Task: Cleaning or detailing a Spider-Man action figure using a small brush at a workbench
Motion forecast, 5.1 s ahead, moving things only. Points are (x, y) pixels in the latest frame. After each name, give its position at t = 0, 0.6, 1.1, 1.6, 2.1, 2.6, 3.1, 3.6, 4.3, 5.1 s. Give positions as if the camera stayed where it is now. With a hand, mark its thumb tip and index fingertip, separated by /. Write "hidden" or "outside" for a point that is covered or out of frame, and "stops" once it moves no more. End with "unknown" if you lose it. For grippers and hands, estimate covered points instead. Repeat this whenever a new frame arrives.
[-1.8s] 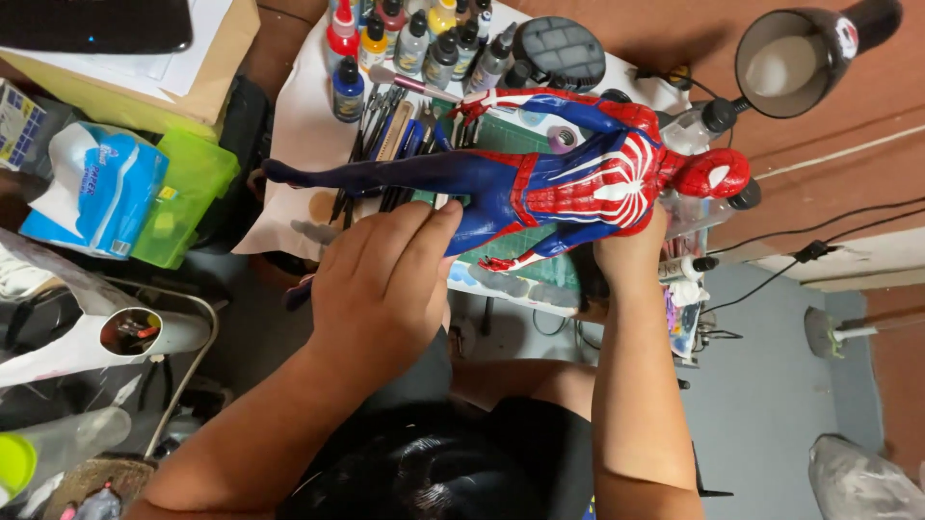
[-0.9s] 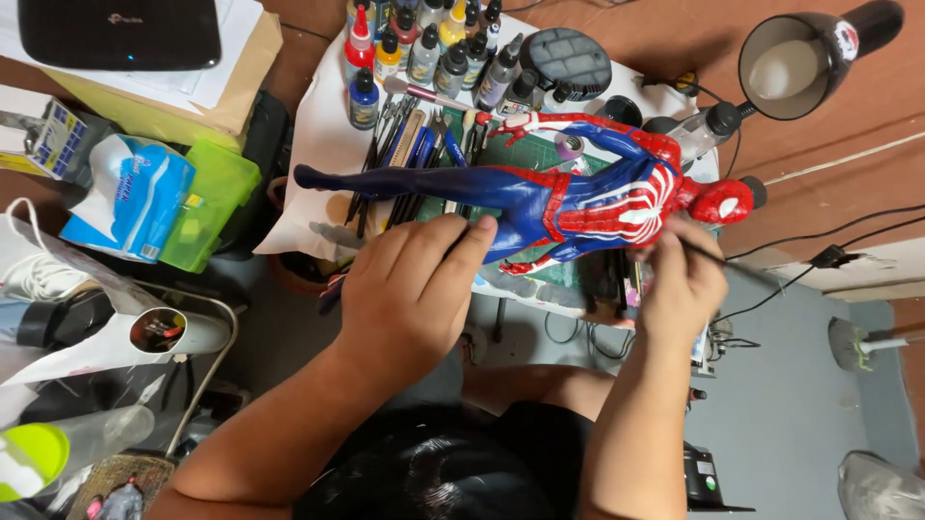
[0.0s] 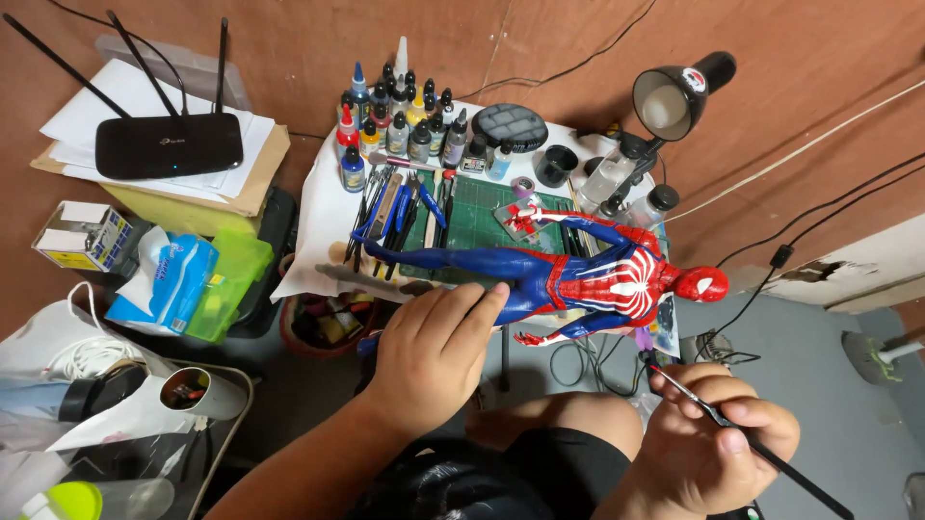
Spider-Man action figure: (558, 282) (579, 289) (591, 287) (587, 285) (586, 290) (591, 299) (600, 313) (574, 287) (488, 235) (492, 239)
thin black paintbrush: (749, 438) (751, 460) (726, 480) (707, 477) (713, 470) (714, 477) (705, 492) (723, 479) (598, 289) (640, 309)
left hand: (479, 314)/(503, 291) (502, 322)/(521, 286) (525, 323)/(532, 289) (522, 323)/(529, 286) (522, 328)/(528, 288) (522, 338)/(532, 296) (526, 345)/(540, 309) (511, 323)/(517, 290) (445, 282)/(436, 253) (439, 286)/(437, 258)
right hand: (723, 436)/(728, 416) (717, 451)/(739, 440) (678, 452)/(695, 447) (661, 445)/(681, 440) (662, 443)/(678, 438) (657, 442)/(675, 440) (659, 462)/(674, 460) (672, 445)/(689, 447) (558, 254)/(556, 249) (599, 284)/(601, 275)

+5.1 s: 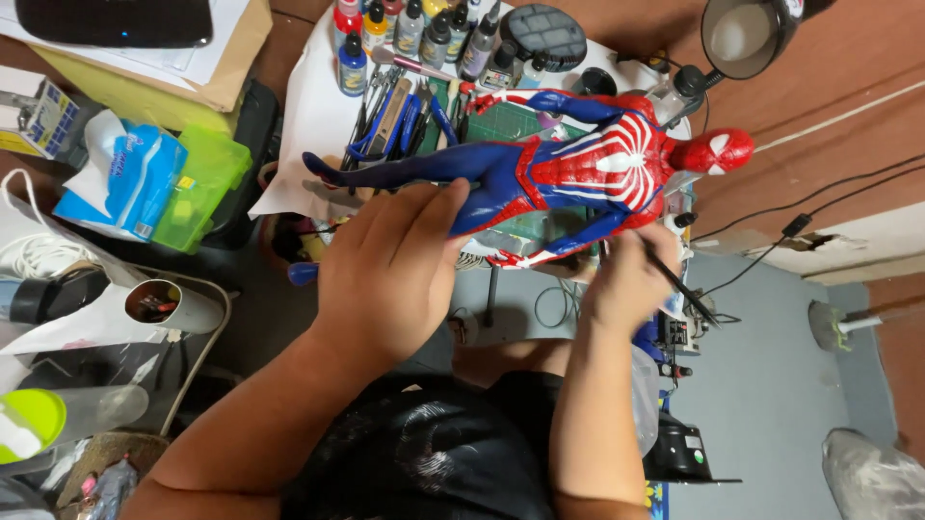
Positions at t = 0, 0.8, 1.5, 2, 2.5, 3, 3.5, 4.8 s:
Spider-Man action figure: (529, 172) (611, 250) (619, 261) stops
thin black paintbrush: (665, 270) (724, 460) (715, 469) (716, 475) stops
left hand: (453, 223)/(457, 188) (515, 282)/(536, 248) (528, 291)/(547, 257) (533, 295)/(549, 254) stops
right hand: (623, 236)/(629, 227) (666, 421)/(676, 416) (670, 428)/(675, 426) (664, 426)/(671, 421) (658, 414)/(668, 413) stops

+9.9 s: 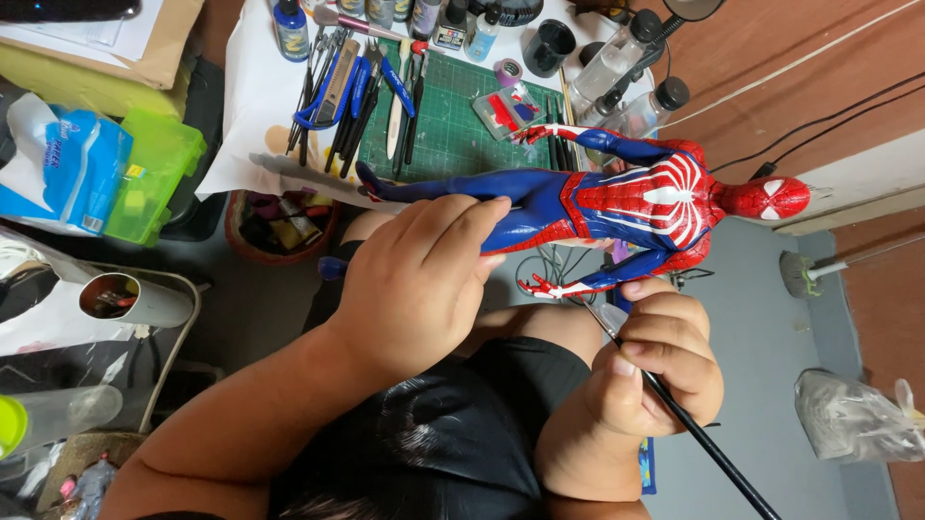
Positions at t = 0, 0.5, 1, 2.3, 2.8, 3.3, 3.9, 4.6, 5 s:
thin black paintbrush: (681, 413) (687, 414) (689, 414) (697, 417) (690, 419) (691, 417) (693, 418) (700, 420) (713, 406)
right hand: (621, 357)/(628, 356) (625, 357)/(636, 357) (630, 358)/(640, 357) (641, 361)/(653, 359) (639, 372)/(650, 367) (638, 366)/(648, 367) (643, 366)/(655, 367) (647, 364)/(659, 365) (663, 360)/(668, 364)

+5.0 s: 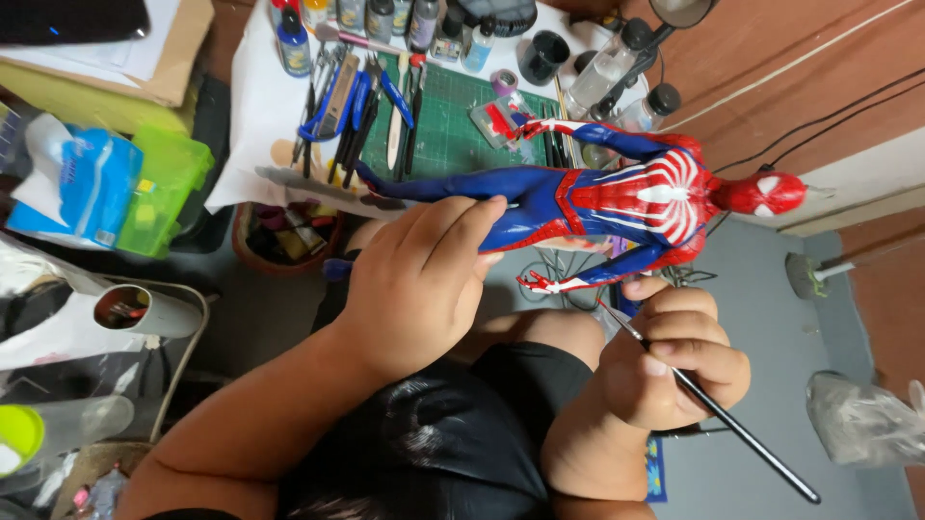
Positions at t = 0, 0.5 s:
Spider-Man action figure: (567, 201) (529, 176)
thin black paintbrush: (705, 399) (754, 392)
left hand: (477, 246)/(495, 204) (455, 224)/(464, 187)
right hand: (656, 356)/(661, 359) (708, 376)/(713, 367)

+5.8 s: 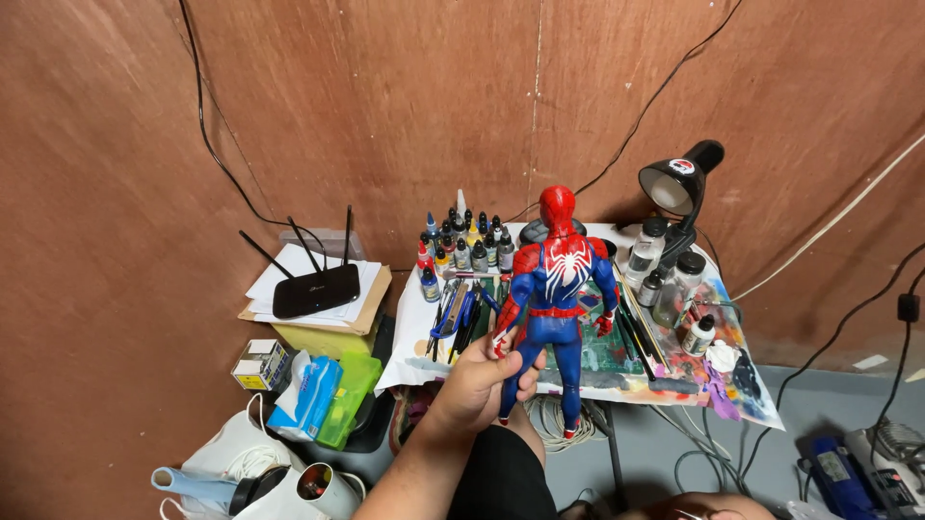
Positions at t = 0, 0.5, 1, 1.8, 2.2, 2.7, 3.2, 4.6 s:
Spider-Man action figure: (555, 313) (541, 317) (542, 317) (559, 360) (568, 377) (572, 374) (572, 379) (573, 387)
thin black paintbrush: hidden hidden (699, 519) outside (770, 514) (813, 508) (792, 506) (759, 513)
left hand: (525, 354)/(540, 344) (518, 360)/(529, 354) (518, 361)/(514, 325) (528, 396)/(523, 380) (530, 405)/(529, 391) (534, 405)/(534, 390) (537, 412)/(533, 396) (534, 405)/(533, 397)

